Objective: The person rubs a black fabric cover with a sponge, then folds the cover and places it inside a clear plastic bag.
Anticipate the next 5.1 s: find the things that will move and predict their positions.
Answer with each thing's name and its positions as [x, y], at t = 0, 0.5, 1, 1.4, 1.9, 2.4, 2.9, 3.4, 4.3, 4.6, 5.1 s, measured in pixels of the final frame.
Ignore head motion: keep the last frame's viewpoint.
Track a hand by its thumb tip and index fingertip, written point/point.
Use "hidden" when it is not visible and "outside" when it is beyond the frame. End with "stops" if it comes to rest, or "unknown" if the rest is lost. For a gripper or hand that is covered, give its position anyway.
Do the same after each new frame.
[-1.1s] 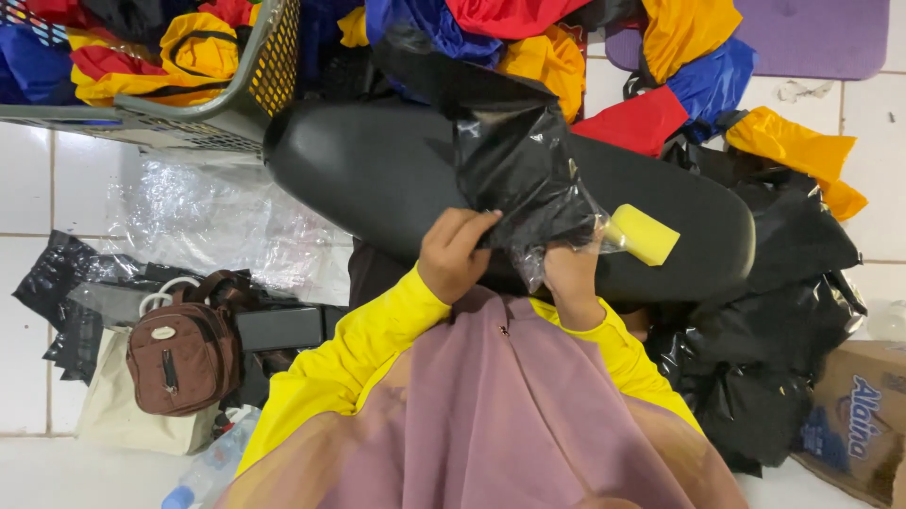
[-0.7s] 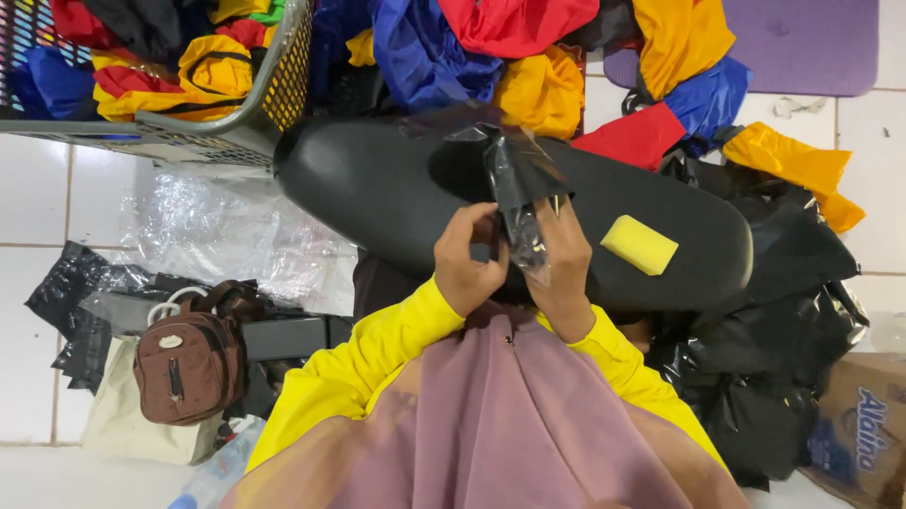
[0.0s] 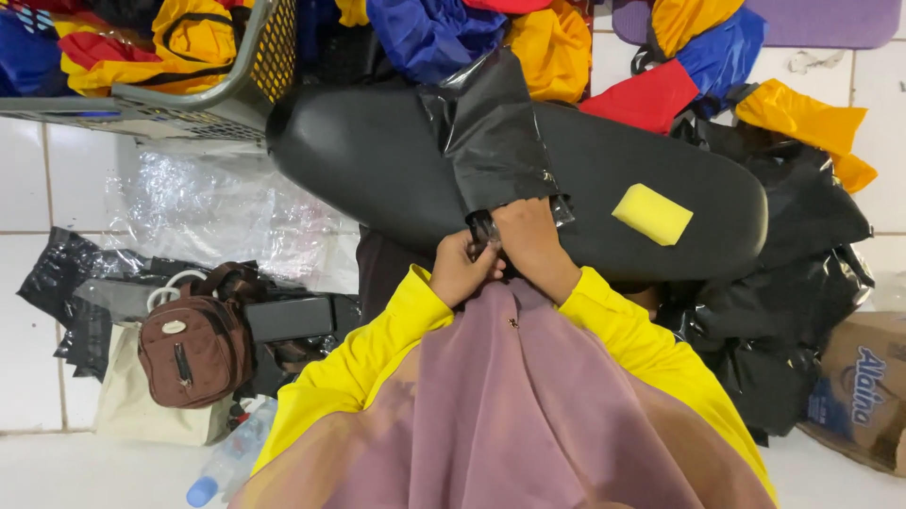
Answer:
black cover in glossy plastic bag: [493, 144] [509, 169] [494, 182] [510, 190] [508, 181] [497, 183] [502, 194] [503, 201] [530, 192] [513, 194] [509, 189]
left hand: [496, 249]/[497, 255] [522, 280]/[503, 287] [516, 289]/[503, 289] [521, 176]/[520, 134] [505, 232]/[510, 179] [491, 266]/[513, 235] [487, 269]/[506, 247] [433, 240]/[462, 225] [531, 228]/[544, 181] [527, 227]/[531, 182] [517, 222]/[522, 175]
right hand: [504, 207]/[504, 218] [514, 218]/[512, 214] [517, 234]/[512, 218] [521, 251]/[512, 224] [589, 276]/[580, 251] [586, 222]/[555, 219] [564, 269]/[555, 233] [575, 243]/[547, 241] [554, 198]/[574, 166] [492, 214]/[510, 161] [485, 209]/[502, 158]

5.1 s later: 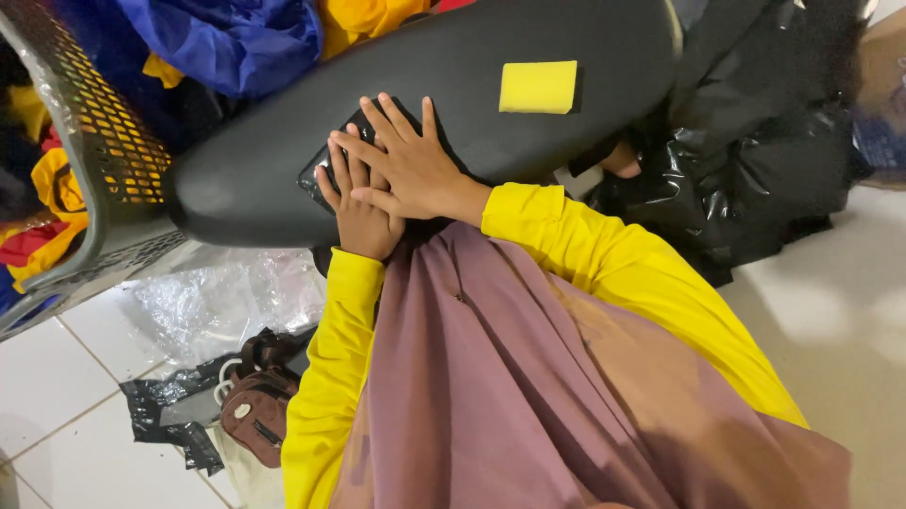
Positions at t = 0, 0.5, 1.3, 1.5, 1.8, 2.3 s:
black cover in glossy plastic bag: [371, 158] [362, 168] [349, 140] [361, 151] [368, 138] [374, 147]
left hand: [403, 184]/[375, 135] [393, 180]/[367, 135] [282, 266]/[233, 225] [290, 253]/[273, 177] [400, 166]/[368, 112] [303, 162]/[345, 113]
right hand: [359, 194]/[340, 134] [350, 184]/[332, 124] [359, 234]/[337, 236] [350, 241]/[330, 213] [383, 179]/[348, 134] [384, 225]/[353, 147]

